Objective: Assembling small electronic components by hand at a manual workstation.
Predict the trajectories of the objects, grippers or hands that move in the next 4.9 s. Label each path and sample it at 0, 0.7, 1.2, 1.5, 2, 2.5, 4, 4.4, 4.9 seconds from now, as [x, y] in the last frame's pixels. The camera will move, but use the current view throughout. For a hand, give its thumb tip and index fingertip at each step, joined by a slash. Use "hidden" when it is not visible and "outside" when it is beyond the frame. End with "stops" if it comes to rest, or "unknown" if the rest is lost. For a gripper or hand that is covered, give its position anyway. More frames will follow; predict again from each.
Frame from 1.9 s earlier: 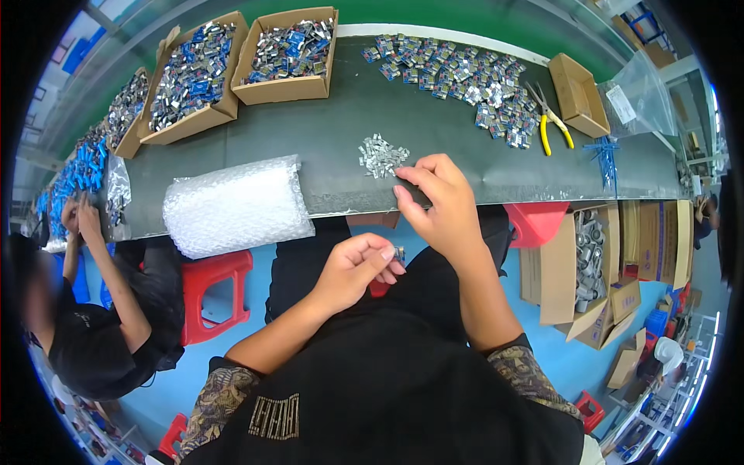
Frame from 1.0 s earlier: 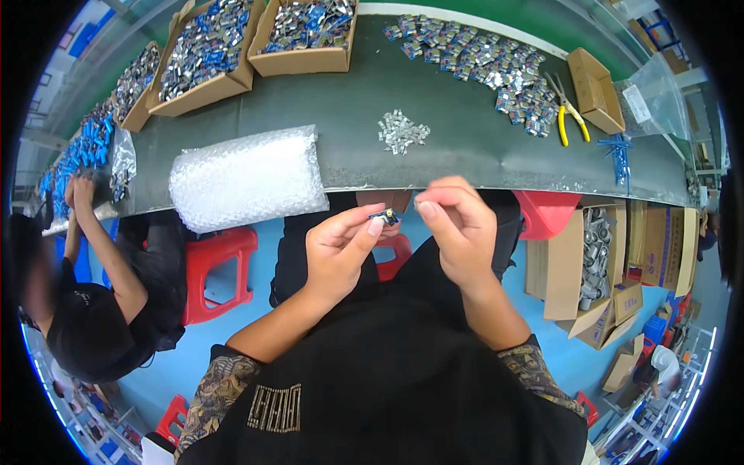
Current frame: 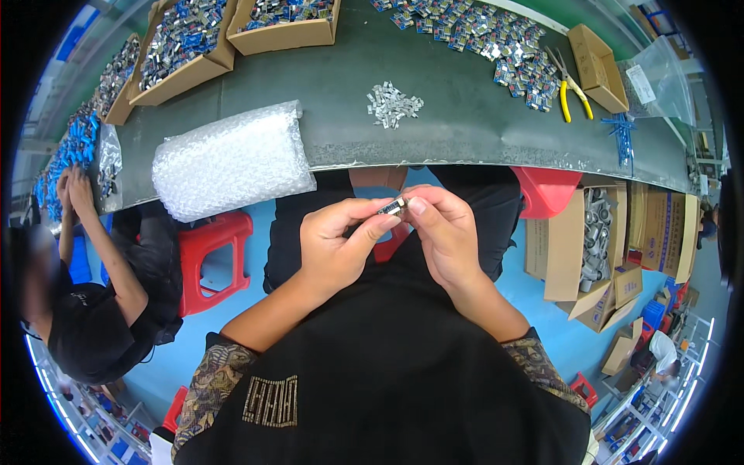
small blue and silver circuit module: [393, 207] [391, 198] [384, 190] [383, 191] [372, 185] [371, 185] [375, 181] [376, 180] [387, 203]
left hand: [390, 221]/[389, 200] [388, 211]/[390, 204] [374, 197]/[378, 194] [370, 192]/[377, 204] [363, 199]/[365, 216] [361, 198]/[361, 216] [369, 195]/[377, 207] [371, 195]/[382, 206] [378, 214]/[374, 212]
right hand: [417, 201]/[404, 198] [409, 191]/[398, 187] [393, 211]/[389, 222] [392, 205]/[387, 219] [382, 199]/[382, 214] [381, 196]/[380, 214] [386, 190]/[382, 209] [384, 190]/[384, 208] [395, 215]/[397, 231]

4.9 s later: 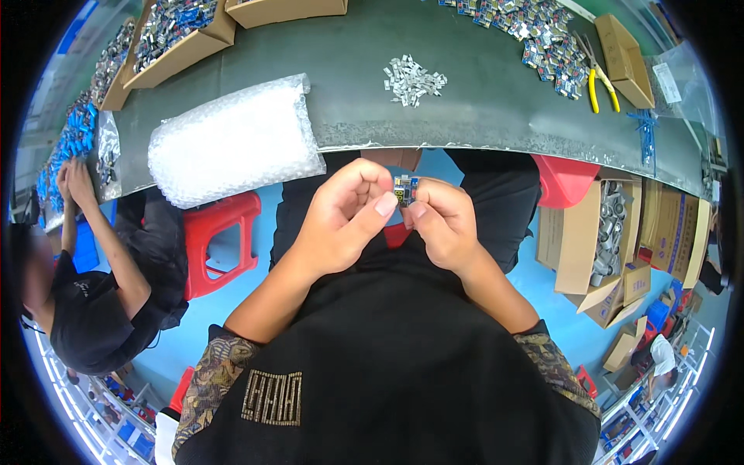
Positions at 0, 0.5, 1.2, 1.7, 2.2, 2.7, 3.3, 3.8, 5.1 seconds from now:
small blue and silver circuit module: [405, 189] [404, 191] [348, 5] hidden hidden hidden hidden hidden hidden
small blue and silver circuit module: hidden hidden hidden hidden hidden outside [420, 191] [394, 180] [437, 214]
tiny silver metal clip: hidden hidden hidden hidden hidden hidden hidden [410, 104] [462, 211]
left hand: [394, 202]/[391, 199] [395, 197]/[391, 193] [397, 173]/[396, 186] [394, 157]/[397, 172] [383, 154]/[389, 173] [391, 158]/[393, 177] [402, 186]/[417, 187] [388, 174]/[395, 178] [431, 234]/[435, 202]
right hand: [414, 203]/[415, 220] [405, 216]/[408, 174] [359, 25]/outside outside [433, 8]/outside [439, 8]/[450, 2] [439, 198]/[431, 175] [419, 113]/[430, 101] [471, 219]/[462, 207]

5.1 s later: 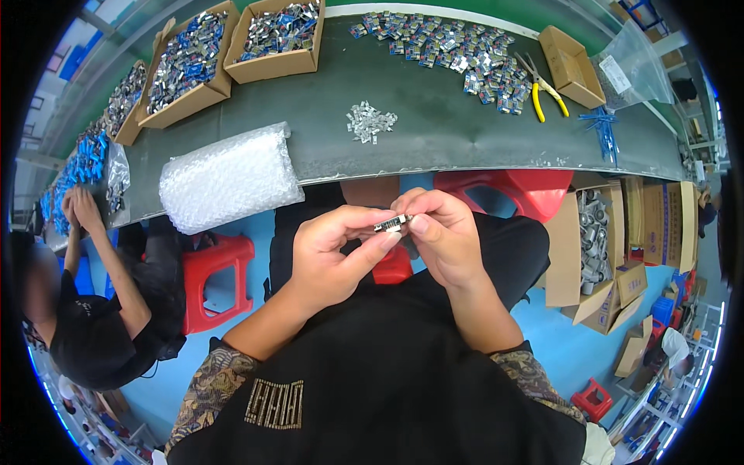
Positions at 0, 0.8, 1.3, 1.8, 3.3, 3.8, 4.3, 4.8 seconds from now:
small blue and silver circuit module: [391, 223] [388, 215] [383, 208] [381, 211] [368, 193] [360, 196] stops
tiny silver metal clip: [409, 217] [405, 212] [396, 205] [390, 207] hidden hidden hidden hidden
left hand: [387, 240]/[388, 213] [385, 230]/[387, 206] [381, 217]/[386, 201] [381, 217]/[386, 207] [357, 202]/[359, 220] [353, 208]/[352, 227] [351, 200]/[343, 221] [351, 207]/[345, 222]
right hand: [418, 222]/[410, 215] [413, 216]/[405, 209] [403, 208]/[398, 204] [399, 214]/[394, 212] [374, 204]/[374, 222] [369, 205]/[370, 221] [363, 205]/[362, 219] [363, 201]/[364, 219]

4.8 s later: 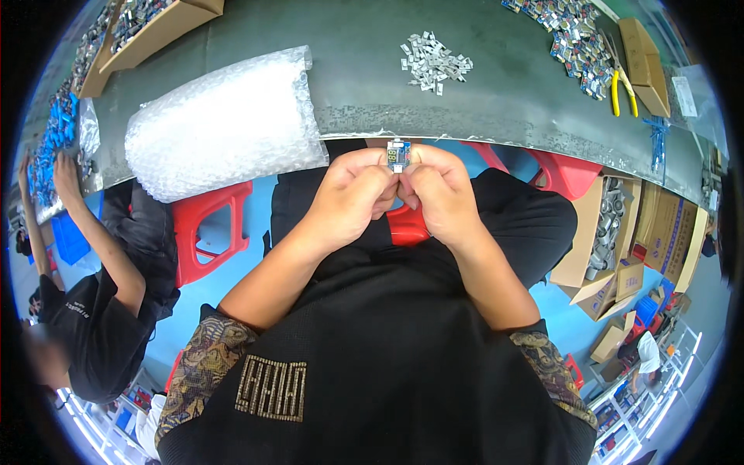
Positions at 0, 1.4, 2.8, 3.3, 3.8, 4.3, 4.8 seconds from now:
small blue and silver circuit module: hidden hidden hidden hidden [506, 25] [489, 22] [506, 19]
left hand: [389, 169]/[380, 189] [300, 340]/[305, 321] [324, 335]/[323, 283] [308, 317]/[335, 288] [312, 316]/[345, 279] [312, 315]/[345, 278] [329, 286]/[342, 257]
right hand: [407, 164]/[407, 189] [310, 327]/[295, 305] [362, 339]/[339, 326] [550, 59]/[542, 42] [512, 29]/[523, 13] [491, 36]/[498, 16] [497, 36]/[508, 20]

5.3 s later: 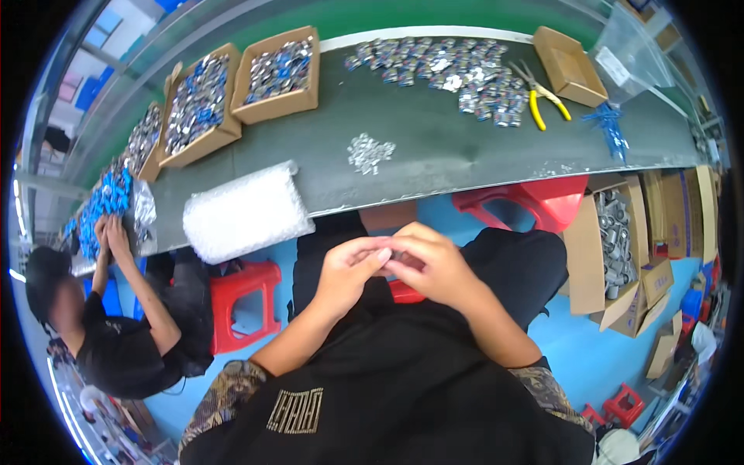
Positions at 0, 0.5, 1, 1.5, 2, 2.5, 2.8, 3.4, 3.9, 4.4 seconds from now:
small blue and silver circuit module: [392, 255] [400, 258] [382, 245] [384, 246] [390, 248] [382, 241] [382, 230] [383, 227] [378, 228] [370, 225]
tiny silver metal clip: hidden [373, 173] [374, 175] [396, 239] [402, 242] [386, 236] hidden hidden hidden hidden
left hand: [381, 253]/[388, 243] [392, 257]/[400, 253] [379, 250]/[384, 236] [385, 257]/[380, 234] [393, 257]/[389, 236] [384, 249]/[388, 238] [372, 233]/[381, 227] [372, 227]/[385, 227] [361, 236]/[371, 251] [363, 238]/[367, 253]
right hand: [391, 265]/[385, 244] [384, 180]/[386, 171] [387, 180]/[388, 176] [403, 237]/[395, 233] [408, 243]/[403, 237] [399, 232]/[390, 231] [395, 239]/[389, 245] [389, 243]/[385, 252] [386, 238]/[385, 253] [379, 236]/[377, 249]

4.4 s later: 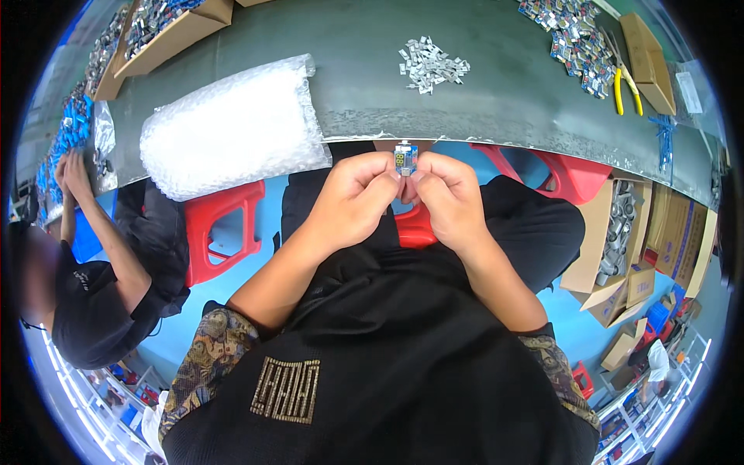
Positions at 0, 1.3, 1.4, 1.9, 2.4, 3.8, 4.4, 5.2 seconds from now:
small blue and silver circuit module: hidden hidden hidden hidden hidden [436, 149] [424, 195] [437, 196]
tiny silver metal clip: hidden hidden hidden hidden hidden hidden [461, 77] [462, 107]
left hand: [394, 176]/[396, 196] [397, 164]/[407, 186] [400, 172]/[405, 193] [390, 164]/[382, 139] outside [434, 184]/[451, 187] [429, 204]/[443, 185] [422, 190]/[434, 191]
right hand: [415, 175]/[409, 192] [417, 167]/[414, 189] [419, 173]/[413, 193] [453, 186]/[446, 199] [470, 196]/[463, 206] [467, 147]/[465, 127] [471, 110]/[472, 88] [475, 119]/[478, 108]

